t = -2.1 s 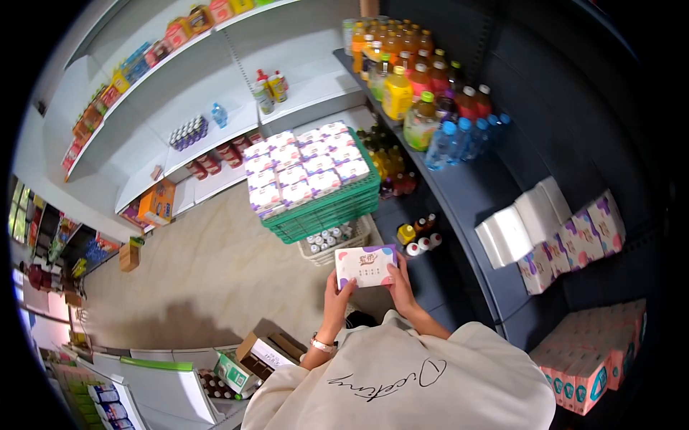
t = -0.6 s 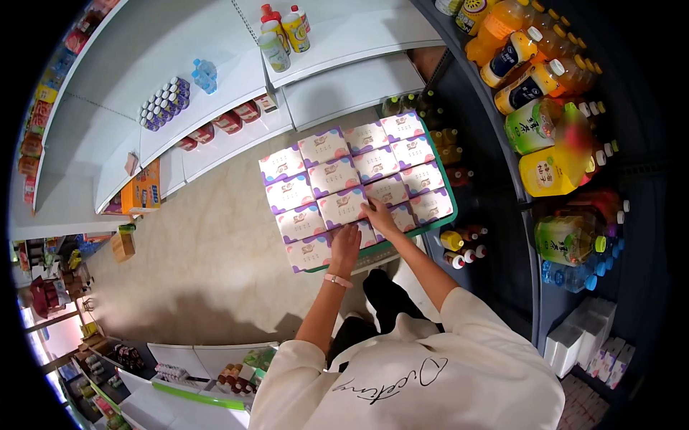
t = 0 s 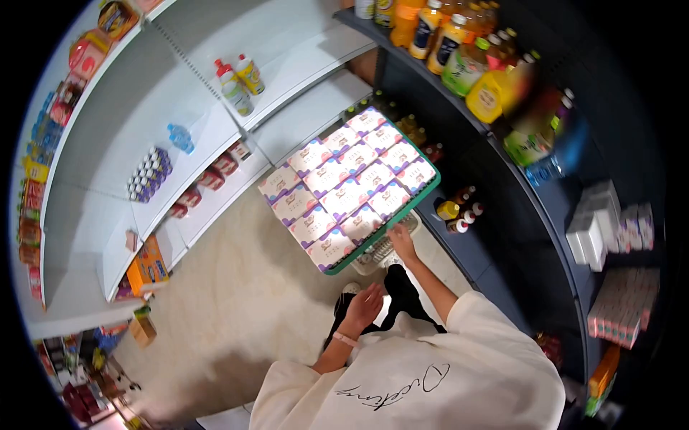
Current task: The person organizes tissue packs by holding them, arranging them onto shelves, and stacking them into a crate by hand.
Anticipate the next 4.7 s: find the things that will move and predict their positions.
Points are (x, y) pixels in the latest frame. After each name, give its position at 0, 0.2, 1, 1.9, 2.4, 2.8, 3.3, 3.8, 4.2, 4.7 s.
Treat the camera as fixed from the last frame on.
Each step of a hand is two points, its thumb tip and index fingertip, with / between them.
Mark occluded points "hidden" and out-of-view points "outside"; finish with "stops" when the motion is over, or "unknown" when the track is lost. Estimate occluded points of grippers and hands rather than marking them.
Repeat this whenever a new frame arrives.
white and purple tissue pack: (597, 254) (597, 254) (597, 254) (597, 254) (599, 254) (590, 287) (553, 329) (512, 349) (483, 353) (410, 274)
left hand: (367, 289)/(374, 285) (342, 307)/(345, 304) (511, 358)/(514, 357) (597, 295)/(595, 281) (601, 266)/(596, 250) (593, 303)/(592, 294) (557, 355)/(550, 349) (515, 400)/(508, 394) (485, 398)/(475, 383) (406, 309)/(399, 298)
right hand: (388, 230)/(391, 224) (411, 288)/(413, 284) (505, 374)/(505, 369) (588, 319)/(586, 313) (606, 275)/(605, 269) (599, 302)/(596, 296) (570, 332)/(570, 321) (542, 352)/(539, 330) (510, 359)/(507, 337) (437, 275)/(432, 255)

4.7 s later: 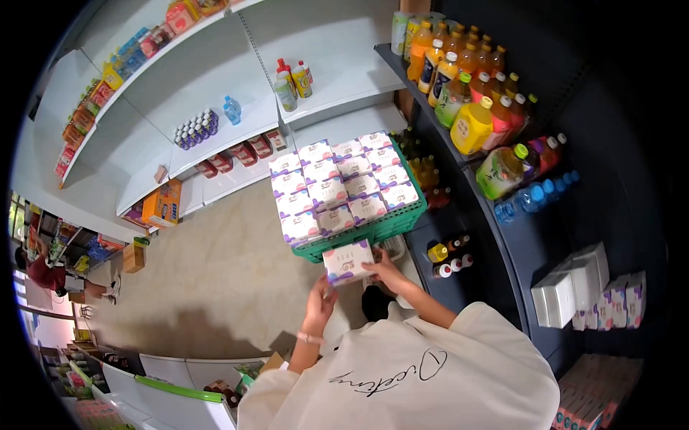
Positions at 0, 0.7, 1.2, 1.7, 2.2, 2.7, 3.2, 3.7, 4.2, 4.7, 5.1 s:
white and purple tissue pack: (349, 262) (335, 216) stops
white and purple tissue pack: (635, 300) (635, 300) (635, 300) (635, 300) (635, 300) (635, 300) (636, 300) (616, 335) (431, 370) (374, 341) (375, 264)
left hand: (325, 281)/(327, 274) (326, 223)/(331, 221) (328, 241)/(331, 234) (302, 284)/(310, 271) (394, 316)/(399, 310) (535, 347)/(537, 342) (635, 316)/(638, 295) (607, 370)/(616, 348) (415, 386)/(415, 381) (354, 355)/(355, 355) (355, 270)/(352, 275)
right hand: (364, 264)/(373, 252) (346, 214)/(353, 207) (363, 224)/(363, 221) (379, 284)/(378, 277) (436, 325)/(434, 317) (572, 356)/(580, 351) (631, 334)/(639, 333) (614, 377)/(620, 363) (464, 384)/(475, 371) (404, 351)/(404, 325) (399, 258)/(400, 244)

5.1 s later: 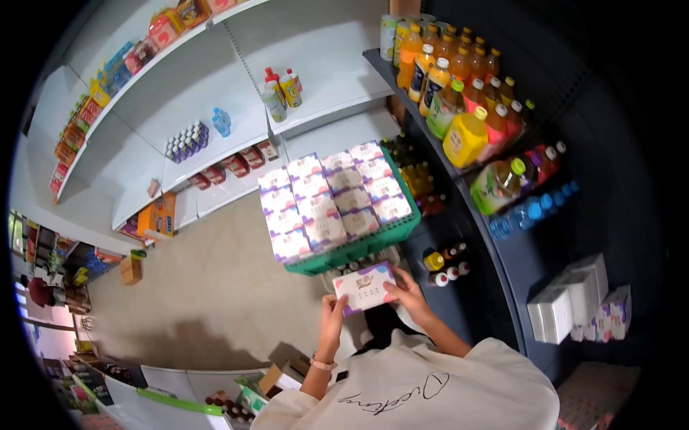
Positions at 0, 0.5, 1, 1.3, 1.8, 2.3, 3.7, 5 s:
white and purple tissue pack: (365, 288) (349, 172) (343, 177) stops
white and purple tissue pack: (618, 311) (618, 311) (618, 311) (618, 311) (618, 311) (618, 311) (624, 334) (382, 246)
left hand: (344, 297)/(340, 301) (343, 181)/(334, 181) (362, 226)/(363, 223) (373, 220)/(381, 215) outside unknown
right hand: (387, 286)/(389, 268) (361, 163)/(367, 161) (352, 166)/(356, 162) (356, 167)/(365, 165) outside unknown

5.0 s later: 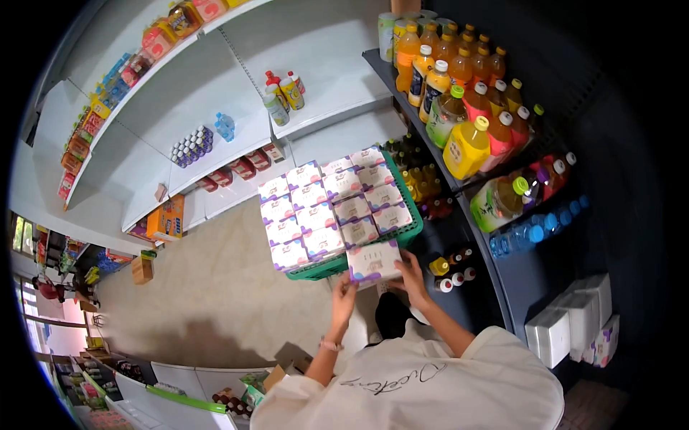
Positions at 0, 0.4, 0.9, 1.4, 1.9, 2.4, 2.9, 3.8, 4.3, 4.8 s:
white and purple tissue pack: (375, 263) (357, 205) (348, 206) stops
white and purple tissue pack: (608, 339) (608, 339) (608, 339) (608, 339) (608, 339) (608, 339) (611, 348) (482, 399) (392, 364) (373, 265)
left hand: (356, 283)/(353, 273) (349, 223)/(348, 223) (356, 244)/(355, 243) (390, 295)/(394, 288) (449, 385)/(456, 377) (522, 412)/(530, 402) (609, 350)/(612, 327) (463, 429)/(458, 424) (375, 399)/(364, 390) (356, 283)/(362, 279)
right hand: (398, 260)/(400, 250) (372, 203)/(377, 198) (363, 201)/(366, 197) (399, 272)/(397, 265) (451, 378)/(447, 371) (540, 405)/(545, 398) (603, 369)/(607, 359) (504, 417)/(509, 401) (415, 382)/(423, 362) (393, 269)/(402, 255)

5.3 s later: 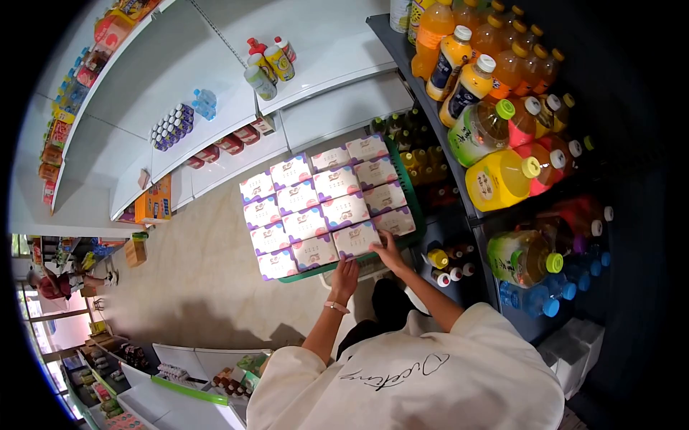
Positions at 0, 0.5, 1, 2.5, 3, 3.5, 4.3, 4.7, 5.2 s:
white and purple tissue pack: hidden hidden hidden (575, 387) (575, 383) outside outside (352, 425) (408, 283)
left hand: (341, 257)/(349, 255) (345, 262)/(349, 256) (372, 357)/(387, 347) (554, 414)/(562, 400) (566, 400)/(573, 385) outside/(542, 426) outside outside (359, 353)/(392, 372)
right hand: (372, 246)/(379, 231) (371, 242)/(375, 230) (381, 344)/(372, 334) (566, 397)/(571, 388) (575, 394)/(574, 385) outside outside (363, 419)/(367, 402) (385, 272)/(403, 236)

